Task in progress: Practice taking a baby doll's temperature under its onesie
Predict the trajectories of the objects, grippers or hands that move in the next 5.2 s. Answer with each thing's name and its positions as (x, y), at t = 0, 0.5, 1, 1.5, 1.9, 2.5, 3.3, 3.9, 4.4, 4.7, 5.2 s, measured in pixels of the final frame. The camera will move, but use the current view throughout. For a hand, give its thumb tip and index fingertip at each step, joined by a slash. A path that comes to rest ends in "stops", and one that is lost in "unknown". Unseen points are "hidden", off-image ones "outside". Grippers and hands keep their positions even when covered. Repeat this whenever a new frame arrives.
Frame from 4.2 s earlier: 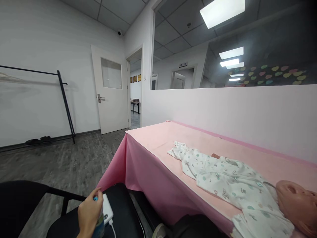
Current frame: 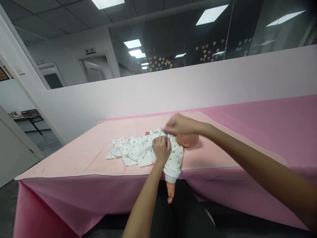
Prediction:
thermometer with blue cap: (165, 132) (192, 156) (195, 155) stops
left hand: (168, 141)/(168, 140) (165, 142)/(168, 140) (167, 142)/(169, 140) (166, 142)/(167, 139) (163, 140)/(162, 137) (157, 143)/(159, 140) (157, 145)/(158, 144) (159, 144)/(159, 141) (159, 143)/(159, 141) (149, 144)/(151, 143) (146, 147)/(149, 147)
right hand: (171, 104)/(175, 118) (186, 155)/(189, 159) (202, 147)/(206, 149) (169, 141)/(163, 137) (168, 140)/(163, 137) (170, 137)/(165, 135) (161, 143)/(158, 143) stops

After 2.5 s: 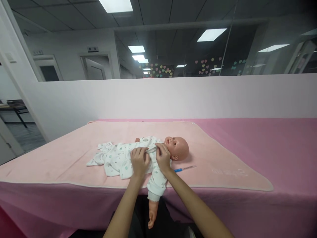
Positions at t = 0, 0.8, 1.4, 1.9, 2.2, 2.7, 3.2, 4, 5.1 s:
white patterned baby onesie: (131, 159) (129, 159) (129, 159) (128, 159) (128, 158) (128, 158) (128, 157) (129, 158) (139, 159)
left hand: (145, 154)/(149, 150) (145, 155)/(146, 154) (148, 154)/(148, 151) (147, 154)/(148, 151) (137, 153)/(139, 153) (133, 157)/(136, 156) (137, 158)/(139, 156) (137, 155)/(136, 154) (150, 142)/(149, 146)
right hand: (160, 148)/(154, 146) (149, 153)/(146, 153) (150, 152)/(147, 152) (151, 152)/(148, 152) (151, 152)/(149, 152) (151, 152)/(149, 153) (152, 152)/(149, 152) (152, 152)/(150, 152) (195, 170)/(191, 173)

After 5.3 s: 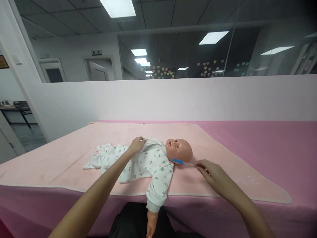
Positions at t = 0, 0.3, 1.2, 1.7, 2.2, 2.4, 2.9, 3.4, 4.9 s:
thermometer with blue cap: (185, 163) (158, 144) hidden hidden hidden hidden hidden hidden hidden
left hand: (146, 140)/(147, 143) (150, 134)/(148, 136) (146, 141)/(147, 141) (148, 138)/(147, 143) stops
right hand: (198, 165)/(192, 168) (167, 143)/(164, 146) (175, 141)/(173, 143) (182, 138)/(174, 142) (187, 141)/(177, 142) (186, 141)/(176, 142) (187, 141)/(176, 143) (187, 141)/(176, 142) (188, 141)/(182, 141)

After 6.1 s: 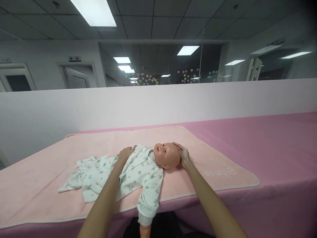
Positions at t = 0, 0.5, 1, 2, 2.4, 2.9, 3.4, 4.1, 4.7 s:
thermometer with blue cap: hidden hidden hidden (141, 137) (134, 137) (156, 158) (185, 175) stops
left hand: (136, 146)/(134, 153) (127, 141)/(129, 143) (147, 158)/(147, 155) (141, 150)/(146, 152) (149, 156)/(150, 157) (149, 161)/(150, 160) (144, 153)/(145, 151) (144, 157)/(145, 154) (146, 160)/(148, 155)

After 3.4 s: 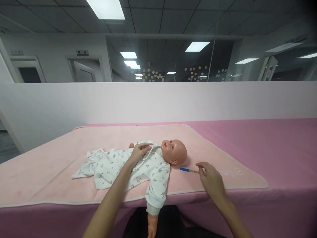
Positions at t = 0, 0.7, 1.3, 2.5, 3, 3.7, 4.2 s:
white patterned baby onesie: (135, 166) (134, 166) (133, 166) (134, 166) (135, 165) (126, 167) (126, 167)
left hand: (152, 147)/(152, 145) (152, 151)/(152, 148) (153, 154)/(155, 149) (150, 152)/(150, 148) (150, 152)/(151, 149) (136, 157)/(138, 154) (138, 161)/(141, 159)
right hand: (197, 167)/(193, 165) (157, 154)/(151, 152) (155, 152)/(153, 150) (153, 154)/(153, 153) (154, 153)/(153, 151) (142, 159)/(139, 158) (143, 158)/(141, 160)

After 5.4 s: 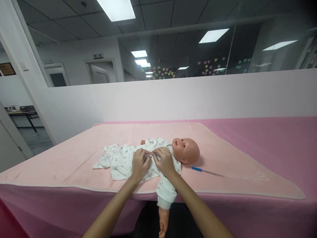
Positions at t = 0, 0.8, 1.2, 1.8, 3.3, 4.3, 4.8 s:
left hand: (148, 156)/(151, 156) (151, 156)/(152, 155) (137, 158)/(139, 158) (135, 159)/(141, 157) (136, 158)/(134, 162) (140, 163)/(143, 160) (137, 160)/(140, 160)
right hand: (155, 154)/(152, 155) (156, 153)/(153, 155) (159, 154)/(154, 153) (144, 160)/(142, 161) (148, 156)/(145, 157) (162, 158)/(158, 156) (217, 177)/(214, 177)

